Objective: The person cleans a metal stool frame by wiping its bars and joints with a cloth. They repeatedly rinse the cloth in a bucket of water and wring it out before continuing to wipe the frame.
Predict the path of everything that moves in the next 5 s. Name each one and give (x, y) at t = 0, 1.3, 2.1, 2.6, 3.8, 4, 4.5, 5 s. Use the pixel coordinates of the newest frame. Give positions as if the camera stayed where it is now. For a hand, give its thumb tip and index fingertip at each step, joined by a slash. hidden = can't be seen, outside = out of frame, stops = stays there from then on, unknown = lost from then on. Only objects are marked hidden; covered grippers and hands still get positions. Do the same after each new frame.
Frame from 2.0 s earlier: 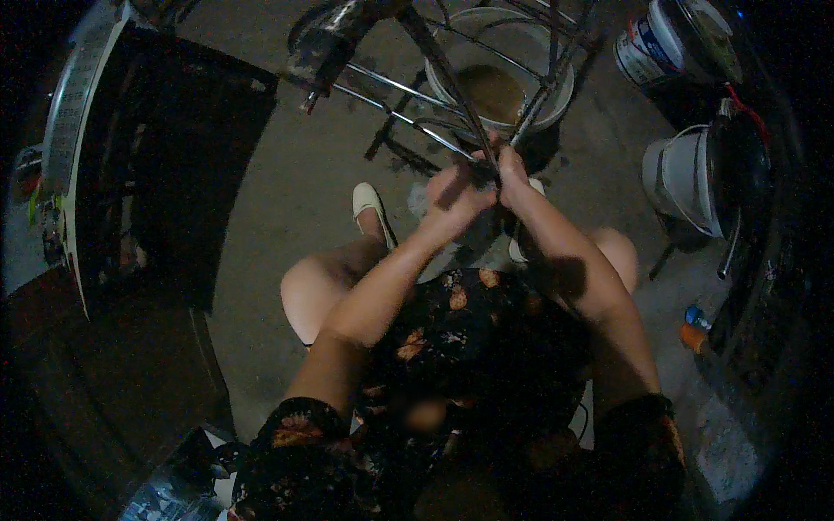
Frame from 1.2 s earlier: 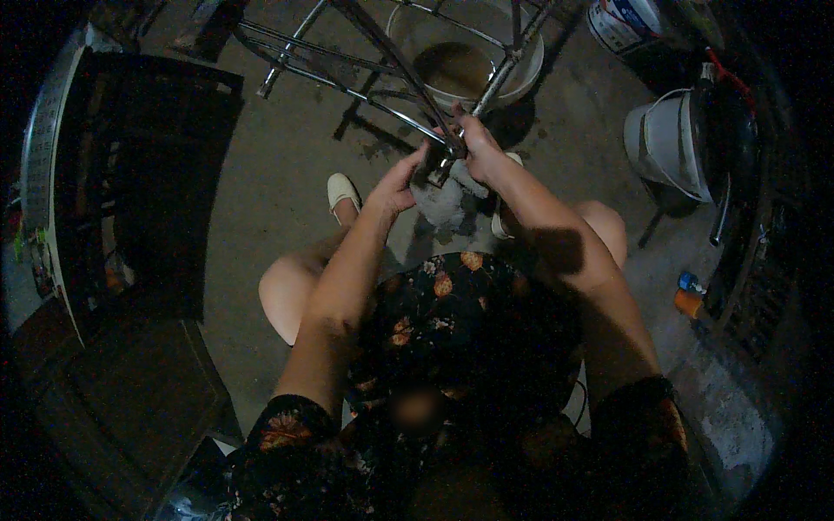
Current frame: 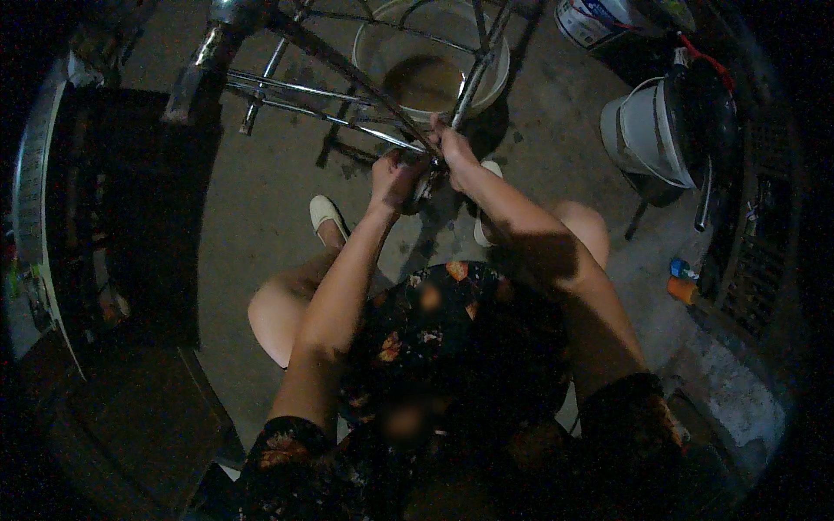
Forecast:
chrome metal stool frame: (371, 55) (377, 21) outside outside (186, 89) (183, 100) (209, 150) (198, 193)
gray cleaning cloth: (417, 186) (410, 245) (510, 106) (469, 70) (457, 19) (456, 22) (410, 87) (410, 87)
left hand: (425, 161)/(421, 155) (431, 243)/(428, 232) (433, 142)/(407, 144) unknown
right hand: (434, 115)/(425, 142) (453, 130)/(483, 147) (551, 113)/(522, 90) (522, 57)/(508, 59) (510, 19)/(488, 7) (479, 21)/(464, 18) (461, 74)/(479, 69) (470, 83)/(467, 96)

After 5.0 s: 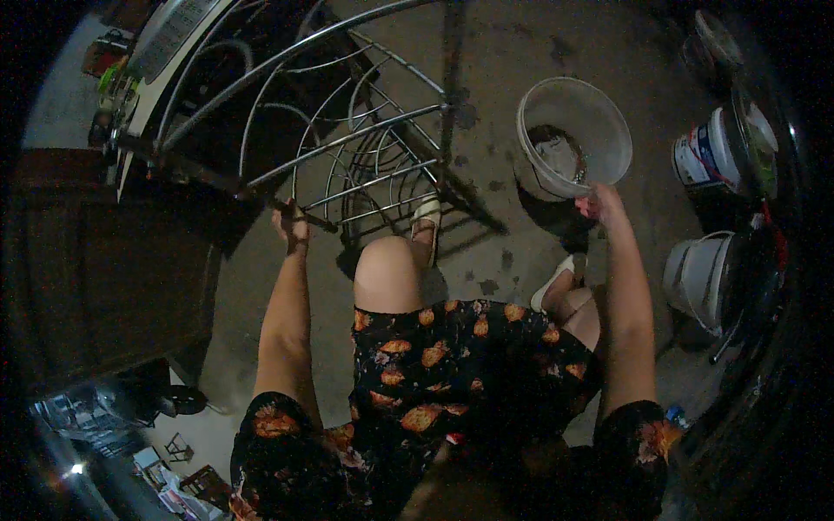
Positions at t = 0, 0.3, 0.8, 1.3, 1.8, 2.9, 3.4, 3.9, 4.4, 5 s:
chrome metal stool frame: (332, 137) (314, 146) (327, 135) stops
gray cleaning cloth: (558, 156) (558, 156) (558, 156) (534, 203) (531, 206) (525, 219) (534, 195) (553, 193) (569, 192) (565, 180)
white plastic water bucket: (573, 138) (567, 146) (551, 183) (545, 197) stops
left hand: (284, 203)/(290, 207) (289, 211)/(294, 216) (378, 187)/(386, 190) (514, 187)/(523, 194) (516, 187)/(522, 204) (515, 195)/(519, 205) (541, 188)/(548, 202) (523, 179)/(525, 185) (549, 198)/(555, 171) (510, 181)/(513, 167)
right hand: (592, 177)/(584, 187) (576, 188)/(566, 196) (542, 234)/(536, 236) (552, 194)/(552, 189) (522, 226)/(528, 201) (522, 236)/(521, 233) (533, 211)/(542, 193) (583, 190)/(577, 194) (590, 177)/(580, 177) (598, 171)/(594, 170)

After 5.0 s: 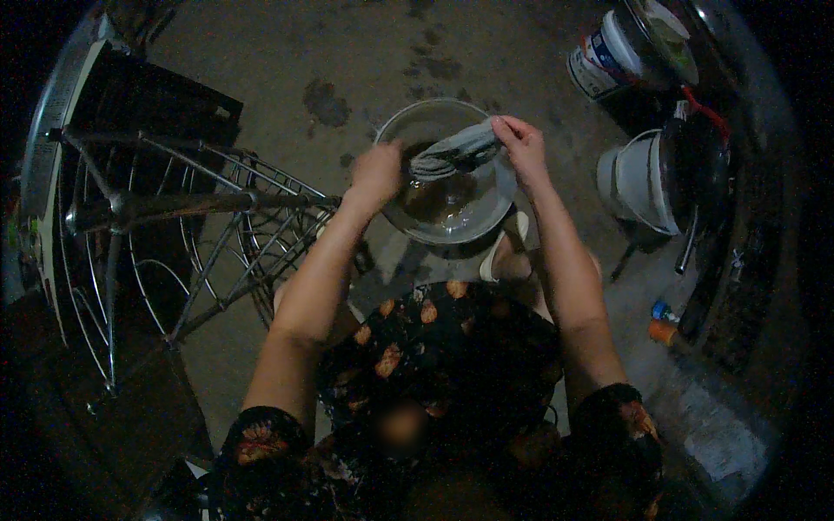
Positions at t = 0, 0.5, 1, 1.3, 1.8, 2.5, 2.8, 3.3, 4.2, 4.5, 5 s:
gray cleaning cloth: (456, 150) (444, 177) (444, 185) (434, 196) (419, 169) (456, 169) (457, 148) (453, 142) (444, 182) (442, 183) (475, 152)
left hand: (398, 172)/(397, 156) (400, 199)/(400, 196) (425, 188)/(416, 172) (413, 157)/(429, 176) (426, 163)/(442, 167) (453, 182)/(448, 161) (441, 144)/(443, 139) (401, 106)/(412, 115) (387, 132)/(395, 130) (435, 156)/(447, 141) (434, 133)/(447, 121)
right hand: (489, 128)/(485, 126) (434, 190)/(444, 186) (431, 212)/(434, 207) (443, 191)/(436, 192) (418, 164)/(423, 163) (455, 144)/(454, 141) (472, 149)/(474, 142) (484, 124)/(478, 122) (437, 220)/(438, 218) (465, 166)/(460, 164) (545, 125)/(539, 125)

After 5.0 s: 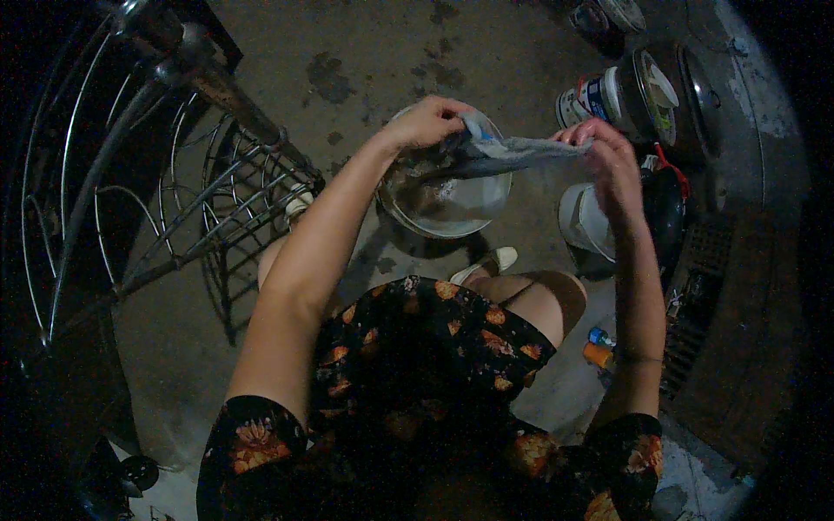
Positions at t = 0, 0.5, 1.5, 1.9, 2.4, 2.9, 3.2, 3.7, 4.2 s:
gray cleaning cloth: (506, 152) (473, 146) (418, 159) (421, 177) (419, 153) (442, 139) (448, 165) (436, 152) (428, 157)
left hand: (462, 127)/(473, 120) (466, 118)/(480, 123) (415, 141)/(420, 144) (394, 110)/(405, 120) (395, 166)/(401, 141) (412, 154)/(403, 137) (447, 174)/(448, 156) (420, 108)/(429, 124) (443, 136)/(422, 130)
right hand: (584, 145)/(578, 144) (484, 169)/(479, 151) (432, 177)/(433, 163) (404, 184)/(409, 182) (437, 141)/(444, 152) (482, 132)/(473, 139) (462, 133)/(439, 140) (456, 144)/(425, 145) (413, 185)/(430, 160)

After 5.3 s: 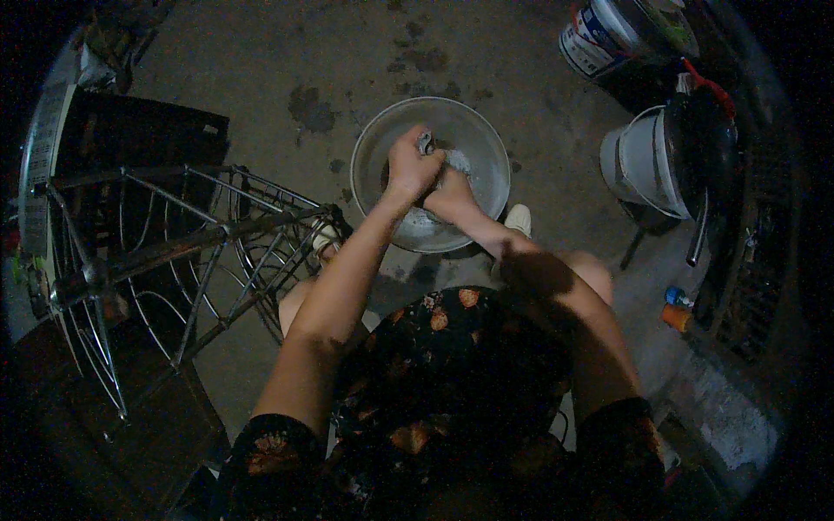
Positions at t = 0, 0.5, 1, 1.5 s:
gray cleaning cloth: (429, 159) (427, 168) (425, 186) (432, 170)
left hand: (436, 148)/(429, 139) (388, 113)/(420, 121) (446, 142)/(436, 151) (446, 167)/(437, 162)
right hand: (416, 193)/(429, 164) (434, 160)/(414, 179) (414, 191)/(410, 199) (406, 198)/(409, 180)

